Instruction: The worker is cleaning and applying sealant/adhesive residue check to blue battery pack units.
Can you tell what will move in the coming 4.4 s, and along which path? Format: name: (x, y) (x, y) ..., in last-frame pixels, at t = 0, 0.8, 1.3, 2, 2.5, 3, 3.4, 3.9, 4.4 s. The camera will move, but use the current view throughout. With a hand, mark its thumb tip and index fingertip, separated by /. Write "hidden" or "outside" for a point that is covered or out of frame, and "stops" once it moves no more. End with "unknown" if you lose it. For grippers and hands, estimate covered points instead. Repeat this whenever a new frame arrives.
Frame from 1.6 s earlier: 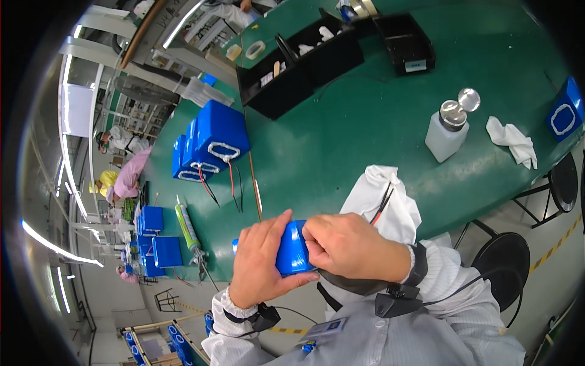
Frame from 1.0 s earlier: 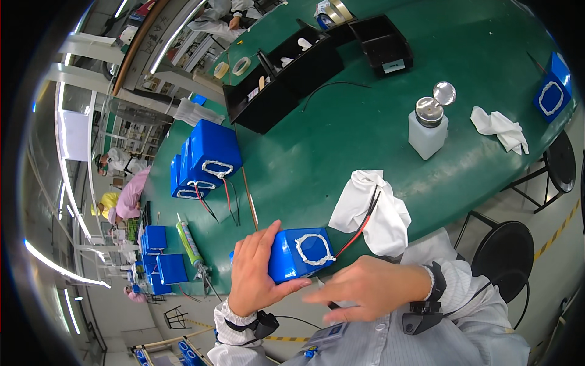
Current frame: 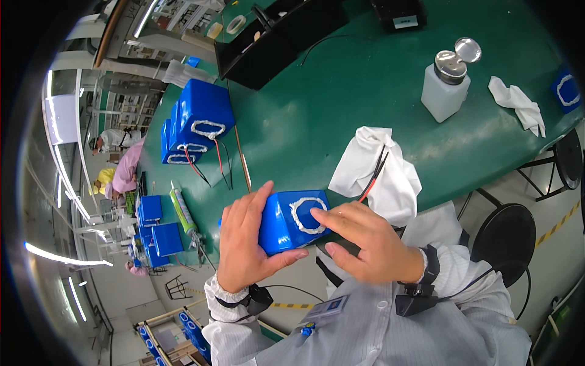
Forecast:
right hand: (333, 248)/(316, 210) (325, 254)/(308, 237) (312, 228)/(314, 222) (296, 226)/(308, 212) (335, 237)/(333, 233) (314, 217)/(316, 210) (320, 205)/(323, 199) (315, 215)/(316, 209) (309, 213)/(312, 205)

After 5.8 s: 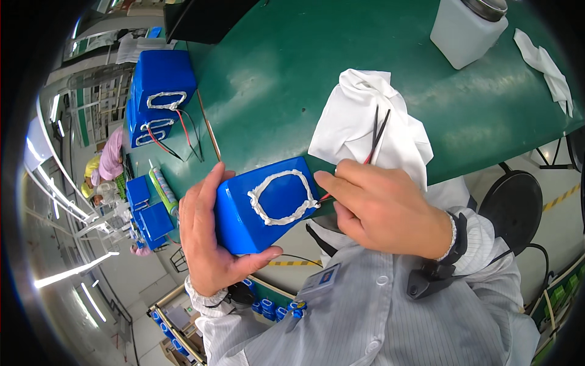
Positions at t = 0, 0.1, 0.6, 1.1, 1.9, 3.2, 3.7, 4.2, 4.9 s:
blue battery pack with red and black wires: (261, 206) (262, 207) (247, 212) (274, 177) (274, 165) (251, 192) (261, 191) (259, 199) (259, 198)
white wiping cloth: (373, 125) (373, 125) (364, 87) (439, 136) (528, 195) (390, 250) (379, 194) (312, 182) (299, 186)
left hand: (287, 249)/(216, 164) (288, 253)/(216, 165) (273, 239)/(227, 170) (302, 218)/(253, 152) (303, 210)/(251, 144) (276, 220)/(228, 173) (273, 227)/(225, 149) (270, 236)/(219, 154) (273, 234)/(222, 154)
right hand: (348, 212)/(323, 178) (346, 215)/(327, 184) (342, 173)/(339, 132) (463, 162)/(451, 146) (561, 229)/(564, 217) (379, 261)/(363, 194) (382, 198)/(371, 185) (327, 206)/(329, 196) (312, 214)/(305, 208)

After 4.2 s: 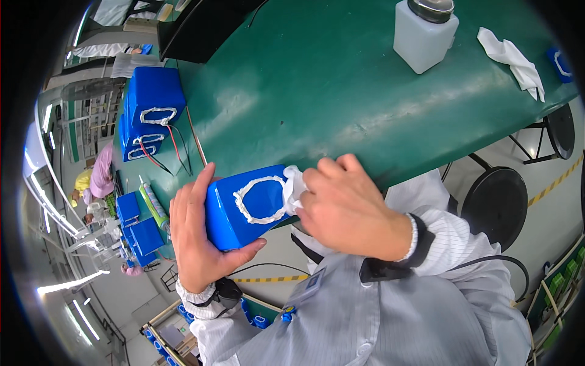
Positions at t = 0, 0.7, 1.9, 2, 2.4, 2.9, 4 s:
blue battery pack with red and black wires: (245, 206) (245, 205) (230, 194) (240, 198) stops
white wiping cloth: (293, 189) (282, 194) (297, 179) (331, 161) (343, 173) (343, 173) hidden
left hand: (257, 241)/(209, 164) (259, 237)/(211, 163) (273, 255)/(231, 241) (276, 245)/(263, 226) (272, 203)/(265, 200) (257, 163)/(251, 164) (261, 148)/(259, 149)
right hand: (309, 211)/(309, 201) (294, 217)/(287, 212) (343, 108)/(321, 84) (368, 106)/(353, 78) (411, 59)/(376, 18) (402, 63)/(369, 38) (443, 114)/(434, 87)

